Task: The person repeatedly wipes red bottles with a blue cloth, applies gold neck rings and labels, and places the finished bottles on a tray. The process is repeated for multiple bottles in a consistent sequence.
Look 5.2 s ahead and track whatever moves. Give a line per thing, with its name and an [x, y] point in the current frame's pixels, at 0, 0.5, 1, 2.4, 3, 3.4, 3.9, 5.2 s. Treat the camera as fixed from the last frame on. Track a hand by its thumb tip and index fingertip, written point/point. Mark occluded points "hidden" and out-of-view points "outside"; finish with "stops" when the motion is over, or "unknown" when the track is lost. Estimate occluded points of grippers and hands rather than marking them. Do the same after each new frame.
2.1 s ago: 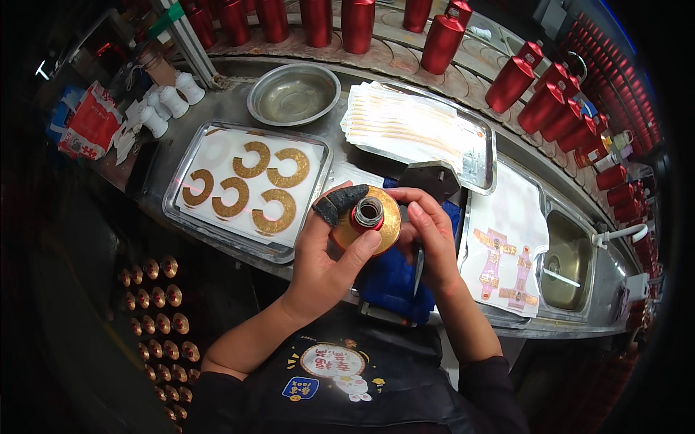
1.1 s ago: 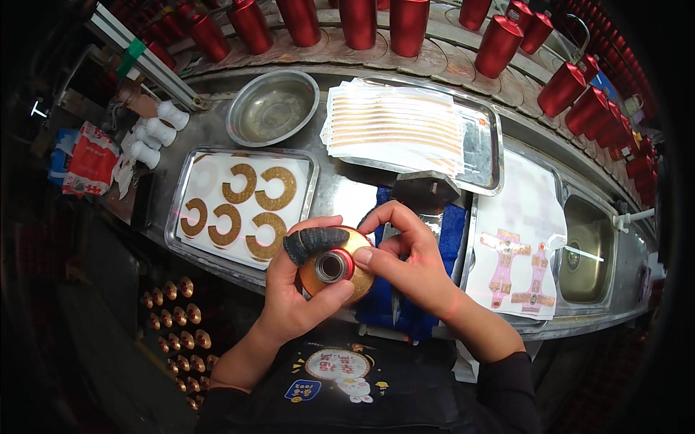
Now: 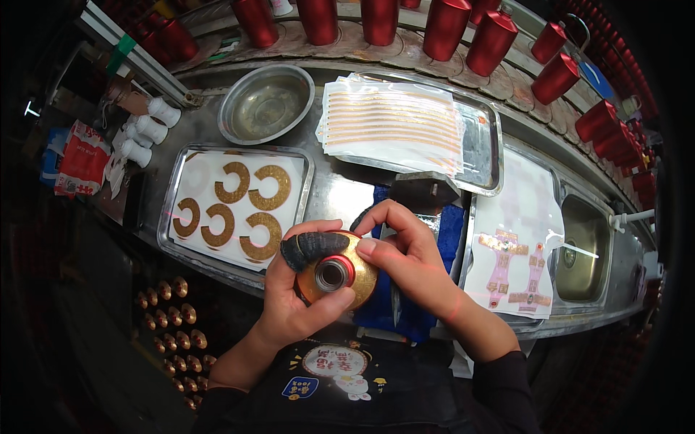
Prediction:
red bottle with gold shoulder ring: [336, 272] [338, 270] [340, 271] [344, 264] [343, 265] [349, 265] [348, 269] [340, 267]
dark blue scraper card: [396, 305] [403, 320] [415, 286] [370, 307] [368, 309] [356, 304] [356, 308] [317, 336]
left hand: [348, 295]/[338, 232] [348, 293]/[337, 230] [342, 297]/[331, 230] [339, 292]/[335, 223] [328, 280]/[335, 224] [374, 298]/[332, 240] [371, 304]/[330, 239] [362, 286]/[320, 239]
right hand: [358, 252]/[361, 237] [360, 268]/[362, 234] [419, 265]/[420, 239] [380, 320]/[368, 328] [378, 317]/[359, 322] [370, 314]/[353, 318] [366, 319]/[353, 323] [330, 353]/[317, 349]

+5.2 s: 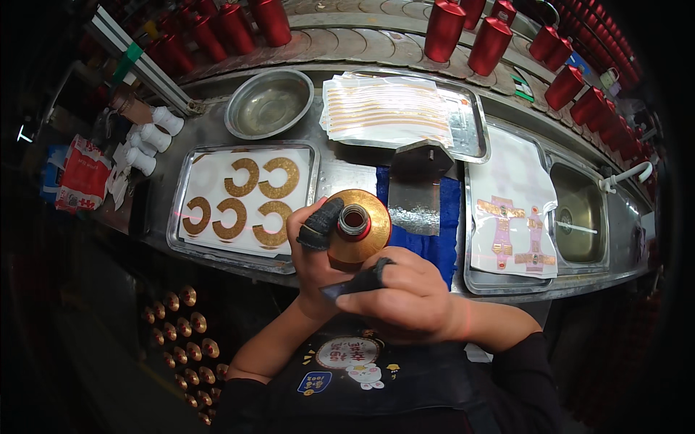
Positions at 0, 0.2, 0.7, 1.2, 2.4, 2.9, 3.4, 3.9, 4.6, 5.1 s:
red bottle with gold shoulder ring: [356, 231] [357, 228] [352, 230] [347, 231] [344, 226] [345, 228] [342, 220] [344, 220] [355, 215] [430, 246]
dark blue scraper card: [345, 290] [365, 286] [398, 199] [406, 243] [359, 154] [368, 175] [374, 256] [358, 259] [355, 282] [461, 296]
left hand: [378, 250]/[336, 204] [383, 250]/[341, 205] [373, 265]/[343, 207] [367, 277]/[329, 199] [356, 281]/[346, 192] [358, 279]/[340, 191] [382, 256]/[332, 191] [386, 236]/[329, 190] [386, 240]/[337, 187] [449, 227]/[412, 192]
right hand: [359, 309]/[348, 299] [386, 287]/[377, 280] [387, 205]/[394, 183] [393, 234]/[400, 212] [343, 174]/[343, 153] [349, 169]/[348, 150] [392, 272]/[377, 269] [377, 261]/[363, 259] [368, 280]/[357, 272] [445, 261]/[450, 229]

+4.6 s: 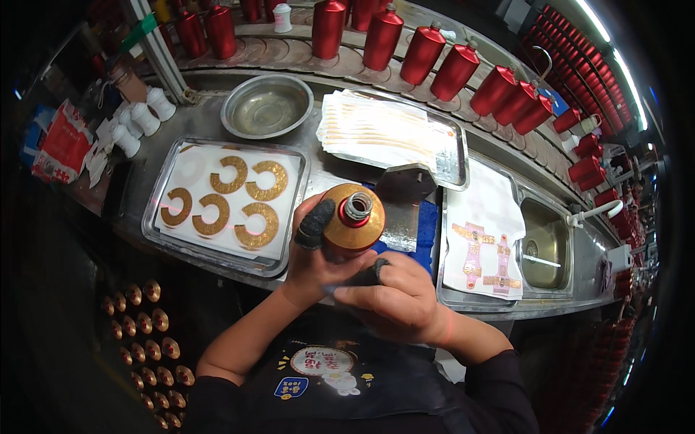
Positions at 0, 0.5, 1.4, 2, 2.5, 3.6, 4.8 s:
red bottle with gold shoulder ring: [351, 224] [413, 259] [409, 243] [410, 246] [410, 246] [400, 246] [398, 244]
dark blue scraper card: [346, 286] [434, 310] hidden hidden hidden [432, 343] [428, 343]
thin gold strip decal: hidden hidden hidden [426, 164] [417, 303] [402, 301] [397, 301]
left hand: [370, 252]/[331, 196] [430, 244]/[396, 210] [328, 141]/[305, 146] [406, 139]/[386, 127] [394, 292]/[382, 272] [381, 293]/[366, 249] [368, 317]/[371, 291]
right hand: [357, 286]/[352, 275] [422, 277]/[426, 248] [415, 279]/[432, 225] [450, 188]/[447, 150] [441, 308]/[448, 309] [422, 305]/[428, 311] [419, 302]/[425, 309]

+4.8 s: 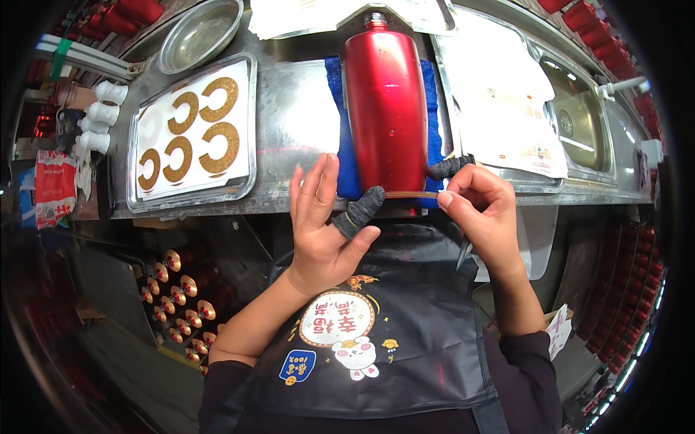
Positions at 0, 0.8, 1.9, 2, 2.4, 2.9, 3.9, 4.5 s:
red bottle with gold shoulder ring: [387, 112] [380, 109] [377, 113] [379, 112] [381, 111] [374, 110] stops
dark blue scraper card: [464, 254] [452, 239] [466, 250] [465, 247] [458, 238] [465, 248] [455, 245] [469, 251]
thin gold strip decal: [408, 195] [405, 187] [401, 194] [403, 192] [399, 190] [398, 195] [391, 193] [401, 196]
left hand: [372, 224]/[367, 187] [365, 220]/[364, 201] [355, 220]/[356, 190] [356, 217]/[361, 191] [374, 206]/[404, 188] [362, 216]/[352, 177] [379, 197]/[375, 149] [355, 219]/[357, 191]
right hand: [442, 193]/[452, 201] [428, 186]/[439, 193] [442, 198]/[451, 199] [440, 195]/[449, 197] [430, 190]/[438, 192] [435, 198]/[442, 199] [426, 194]/[432, 196] [444, 198]/[451, 200]

